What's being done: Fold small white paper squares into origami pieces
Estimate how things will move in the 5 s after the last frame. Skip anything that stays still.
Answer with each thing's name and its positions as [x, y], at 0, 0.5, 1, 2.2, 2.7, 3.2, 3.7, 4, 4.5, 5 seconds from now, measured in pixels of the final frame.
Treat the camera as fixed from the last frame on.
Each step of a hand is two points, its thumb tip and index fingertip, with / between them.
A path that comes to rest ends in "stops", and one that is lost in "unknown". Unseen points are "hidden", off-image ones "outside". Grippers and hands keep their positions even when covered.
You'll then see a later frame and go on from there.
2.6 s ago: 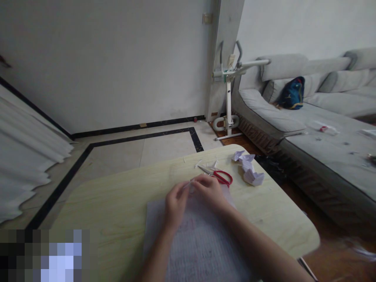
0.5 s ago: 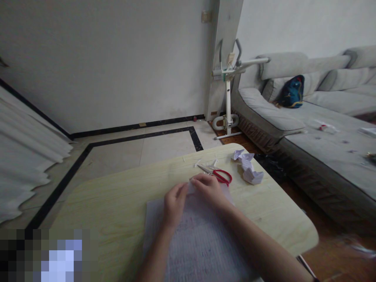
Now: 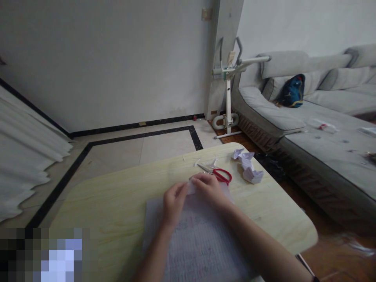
right hand: [193, 180]/[190, 183] [193, 180]/[190, 184] [193, 180]/[191, 183] [192, 179]/[191, 185] [192, 180]/[191, 186] [192, 182]/[192, 187] [195, 182]/[196, 188] [194, 182]/[193, 186] [193, 181]/[193, 185] [193, 180]/[192, 183]

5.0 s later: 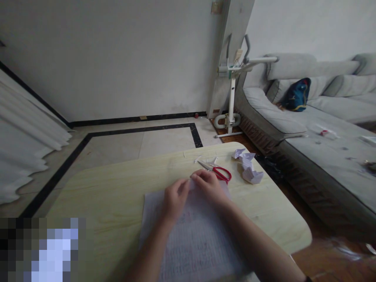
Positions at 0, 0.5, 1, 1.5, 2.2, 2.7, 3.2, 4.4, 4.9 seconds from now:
small white folded origami paper: [192, 184] [193, 182] [193, 181] [193, 179] [194, 178] [197, 178] [187, 175] [190, 179] [186, 180]
left hand: [189, 183]/[192, 183] [189, 183]/[192, 183] [187, 182]/[189, 184] [188, 183]/[190, 184] [188, 183]/[190, 184] [189, 183]/[191, 184] [183, 178]/[185, 182] [187, 179]/[189, 176] [187, 181]/[184, 183]
right hand: [193, 176]/[192, 179] [190, 178]/[191, 182] [192, 177]/[192, 180] [191, 178]/[190, 181] [192, 177]/[191, 180] [191, 179]/[191, 181] [205, 168]/[204, 175] [191, 179]/[192, 177] [190, 180]/[192, 182]

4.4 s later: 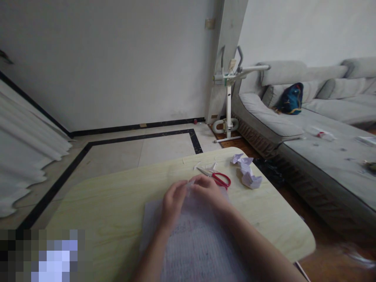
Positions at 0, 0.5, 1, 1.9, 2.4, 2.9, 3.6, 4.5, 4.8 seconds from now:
small white folded origami paper: [190, 186] [186, 188] [185, 189] [184, 187] [188, 186] [185, 186] [184, 190] [181, 192] [180, 191]
left hand: [186, 187]/[188, 183] [186, 189]/[184, 190] [190, 190]/[190, 189] [188, 189]/[188, 188] [190, 190]/[191, 187] [188, 189]/[189, 187] [187, 190]/[189, 193] stops

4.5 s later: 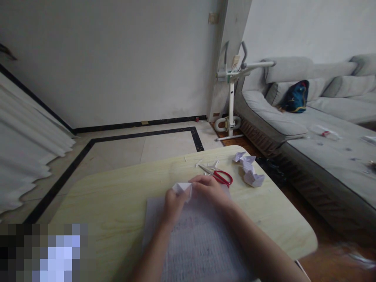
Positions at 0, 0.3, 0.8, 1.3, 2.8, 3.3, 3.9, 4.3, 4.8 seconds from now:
small white folded origami paper: [183, 189] [181, 188] [181, 188] [183, 188] [187, 184] [187, 185] [190, 187] stops
left hand: [190, 186]/[190, 191] [189, 187]/[189, 190] [189, 186]/[189, 190] [190, 188]/[190, 193] [187, 186]/[188, 194] [186, 188]/[185, 197] [183, 183]/[186, 189] [189, 186]/[189, 192] [191, 188]/[191, 196]

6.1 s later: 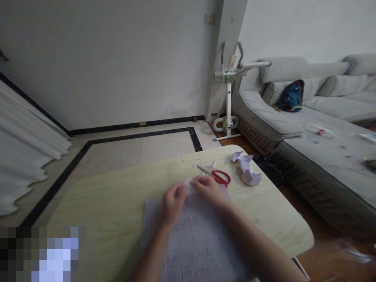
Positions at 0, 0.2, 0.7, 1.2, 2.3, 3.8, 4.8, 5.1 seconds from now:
small white folded origami paper: [189, 186] [187, 184] [182, 185] [182, 186] [186, 180] stops
left hand: [187, 185]/[187, 188] [185, 184]/[185, 186] [183, 183]/[184, 185] [182, 184]/[184, 186] [184, 183]/[187, 181] [185, 183]/[180, 175] [186, 184]/[185, 183] [186, 184]/[183, 177]
right hand: [191, 182]/[190, 188] [191, 186]/[186, 179] [186, 194]/[183, 176] [185, 194]/[182, 178] [192, 181]/[192, 182] [192, 184]/[189, 177] [191, 183]/[190, 180] [191, 183]/[191, 180]

